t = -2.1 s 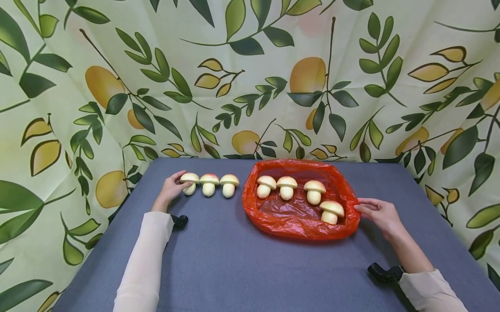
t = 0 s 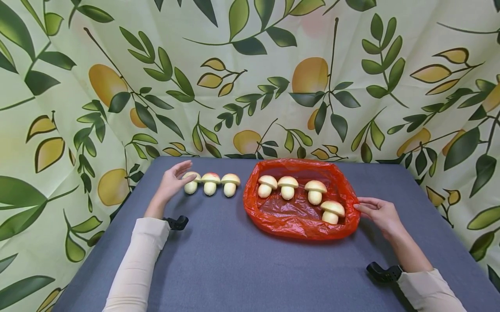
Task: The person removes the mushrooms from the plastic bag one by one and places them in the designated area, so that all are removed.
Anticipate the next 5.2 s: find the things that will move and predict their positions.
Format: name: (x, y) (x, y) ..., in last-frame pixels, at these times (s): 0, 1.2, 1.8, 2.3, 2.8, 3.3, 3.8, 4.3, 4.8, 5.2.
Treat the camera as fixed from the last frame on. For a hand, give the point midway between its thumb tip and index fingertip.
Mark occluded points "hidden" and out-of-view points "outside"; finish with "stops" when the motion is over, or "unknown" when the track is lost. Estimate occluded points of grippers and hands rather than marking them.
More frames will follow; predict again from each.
left hand: (193, 168) (217, 171) (230, 175) (244, 179) (262, 186) (279, 193) (288, 198) (297, 199) (310, 203) (318, 205)

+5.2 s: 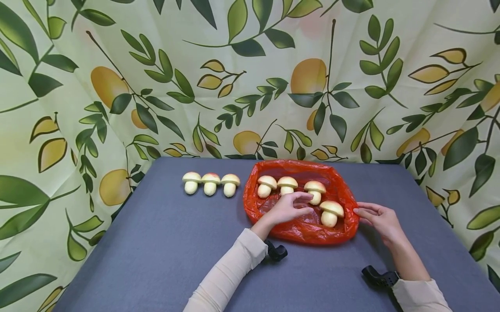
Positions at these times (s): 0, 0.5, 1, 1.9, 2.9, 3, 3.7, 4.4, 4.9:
cream toy mushroom: (330, 212) (330, 212) (330, 212) (332, 214) (328, 210) (327, 209) (322, 206) (308, 210) (285, 208)
left hand: (316, 205) (327, 205) (333, 204) (339, 210) (334, 205) (334, 204) (327, 200) (311, 205) (287, 203)

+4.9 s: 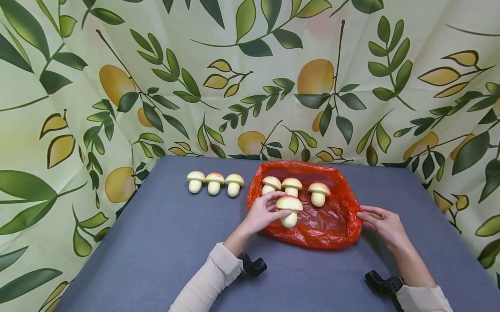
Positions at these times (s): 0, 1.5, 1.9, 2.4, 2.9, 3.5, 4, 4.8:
cream toy mushroom: (289, 210) (241, 200) (235, 202) (230, 206) stops
left hand: (291, 204) (240, 195) (235, 197) (231, 202) (230, 201) (232, 199) (230, 198) (239, 192)

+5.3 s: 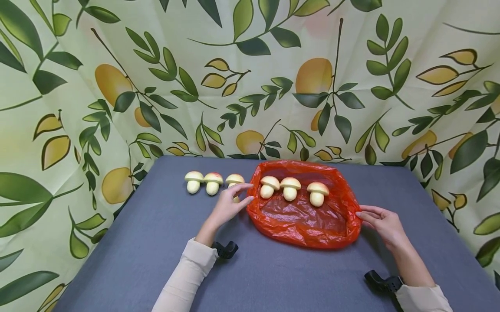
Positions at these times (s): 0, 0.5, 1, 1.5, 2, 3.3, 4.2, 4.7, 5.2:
cream toy mushroom: (269, 186) (269, 186) (269, 186) (273, 185) (273, 184) (283, 200) (284, 199) (281, 206) (267, 217)
left hand: (255, 193) (269, 192) (280, 186) (283, 185) (281, 183) (289, 195) (289, 195) (286, 200) (271, 212)

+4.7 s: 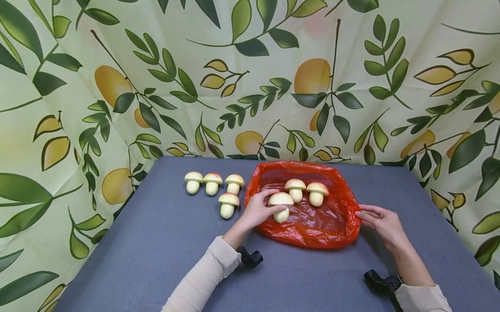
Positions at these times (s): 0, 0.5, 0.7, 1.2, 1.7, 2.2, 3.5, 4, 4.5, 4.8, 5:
cream toy mushroom: (280, 205) (267, 217) (257, 221) (234, 213) (221, 208) (212, 205) (205, 205) stops
left hand: (285, 200) (270, 212) (261, 214) (238, 209) (223, 204) (214, 199) (206, 200) stops

